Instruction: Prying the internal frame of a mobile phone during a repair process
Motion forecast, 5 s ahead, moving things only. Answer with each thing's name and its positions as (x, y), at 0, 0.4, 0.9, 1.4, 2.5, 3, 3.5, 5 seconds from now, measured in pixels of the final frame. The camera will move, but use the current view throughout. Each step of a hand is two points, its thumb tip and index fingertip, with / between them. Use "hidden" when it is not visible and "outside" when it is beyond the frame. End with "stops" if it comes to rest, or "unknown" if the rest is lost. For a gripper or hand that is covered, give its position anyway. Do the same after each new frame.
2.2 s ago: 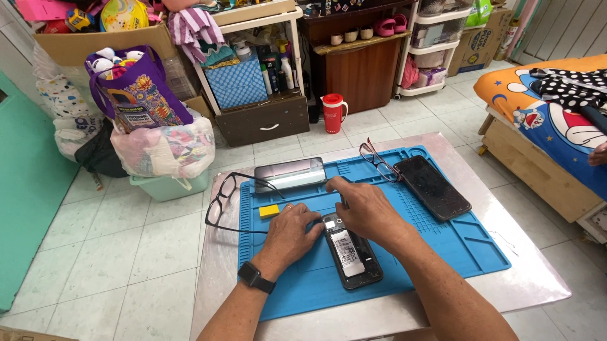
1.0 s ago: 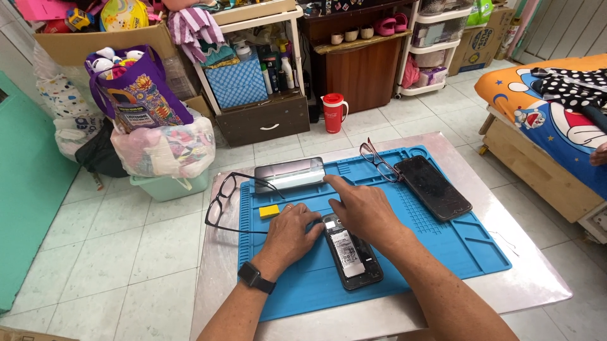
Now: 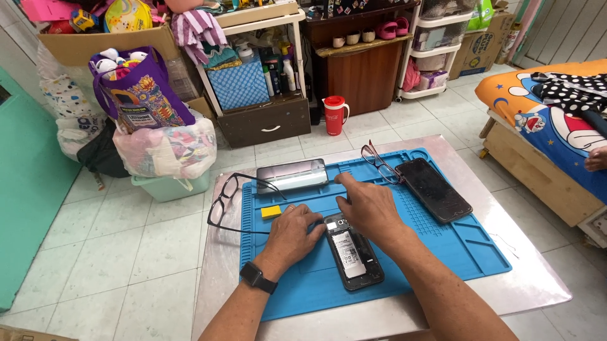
right hand: (342, 197)/(337, 182) (339, 205)/(323, 192) (334, 207)/(317, 193) (339, 207)/(320, 192) (341, 198)/(324, 179) (344, 196)/(330, 175) (341, 198)/(327, 176) (342, 211)/(320, 187)

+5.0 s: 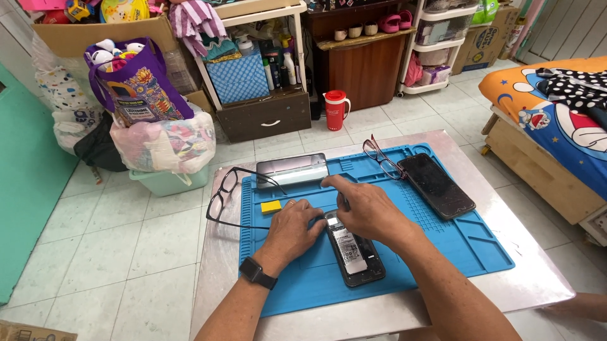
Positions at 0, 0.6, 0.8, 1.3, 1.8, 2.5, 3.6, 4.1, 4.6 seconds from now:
right hand: (345, 208)/(323, 183) (344, 204)/(325, 184) (344, 206)/(320, 183) (340, 196)/(328, 176) (344, 194)/(335, 175) (343, 197)/(333, 176) (342, 204)/(324, 184) (338, 197)/(329, 180) (340, 197)/(331, 180)

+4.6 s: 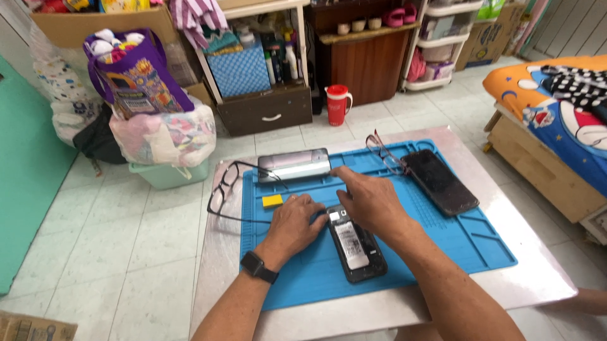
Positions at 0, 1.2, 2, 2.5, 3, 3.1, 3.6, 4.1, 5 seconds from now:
small precision screwdriver: hidden (356, 188) (347, 202) (358, 200) (359, 200) (360, 199) (354, 197) (334, 218) (328, 206)
left hand: (324, 217)/(323, 210) (322, 215)/(323, 210) (323, 218)/(326, 213) (322, 219)/(324, 214) (329, 214)/(330, 202) (334, 214)/(334, 197) (366, 200)/(366, 189) (352, 217)/(355, 196) (329, 206)/(330, 183)
right hand: (342, 192)/(333, 174) (343, 191)/(338, 177) (352, 209)/(322, 190) (352, 203)/(334, 182) (348, 202)/(340, 184) (348, 203)/(345, 183) (356, 208)/(339, 192) (353, 230)/(349, 231) (350, 215)/(347, 204)

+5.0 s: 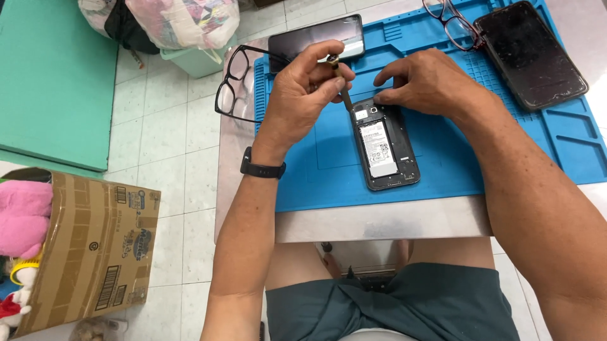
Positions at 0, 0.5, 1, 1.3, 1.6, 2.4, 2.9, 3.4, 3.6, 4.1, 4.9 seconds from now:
small precision screwdriver: (341, 83) (345, 88) (346, 89) (346, 89) (347, 90) (351, 91) (349, 91) (347, 90) (351, 87) hidden hidden
left hand: (342, 83)/(344, 50) (348, 86)/(352, 54) (348, 85)/(352, 55) (348, 86)/(352, 55) (350, 85)/(354, 56) (356, 94)/(365, 67) (351, 95)/(365, 63) (352, 94)/(364, 67) (356, 95)/(366, 63) (368, 96)/(379, 67) (357, 103)/(366, 62)
right hand: (378, 97)/(377, 83) (377, 95)/(376, 82) (377, 97)/(375, 84) (376, 97)/(375, 84) (377, 97)/(375, 84) (378, 96)/(376, 84) (378, 96)/(376, 85) (378, 95)/(375, 85) (378, 95)/(375, 85) (377, 98)/(374, 88) (375, 101)/(373, 96)

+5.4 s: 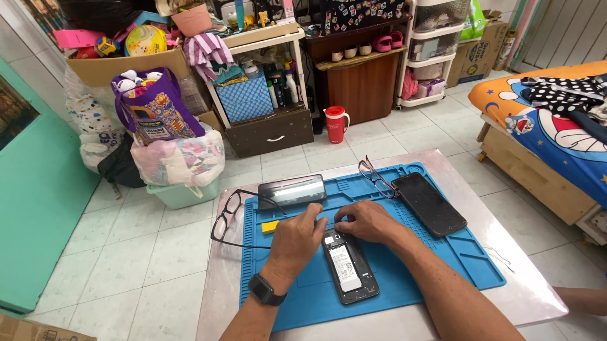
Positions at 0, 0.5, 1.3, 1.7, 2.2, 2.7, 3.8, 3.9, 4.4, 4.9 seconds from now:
left hand: (323, 221)/(321, 213) (330, 226)/(334, 208) (331, 229)/(336, 203) (331, 226)/(329, 201) (331, 226)/(326, 202) (325, 225)/(331, 219) (324, 222)/(331, 211) (326, 224)/(334, 214) (336, 223)/(333, 204) (323, 220)/(321, 201)

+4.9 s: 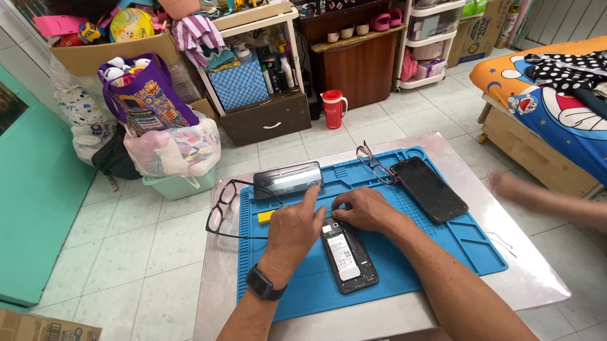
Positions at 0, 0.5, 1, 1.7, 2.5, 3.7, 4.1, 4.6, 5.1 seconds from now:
left hand: (319, 210)/(317, 191) (322, 212)/(327, 192) (324, 218)/(335, 198) (330, 215)/(328, 199) (330, 216)/(327, 199) (319, 211)/(327, 199) (321, 216)/(330, 195) (321, 215)/(327, 193) (324, 213)/(330, 196)

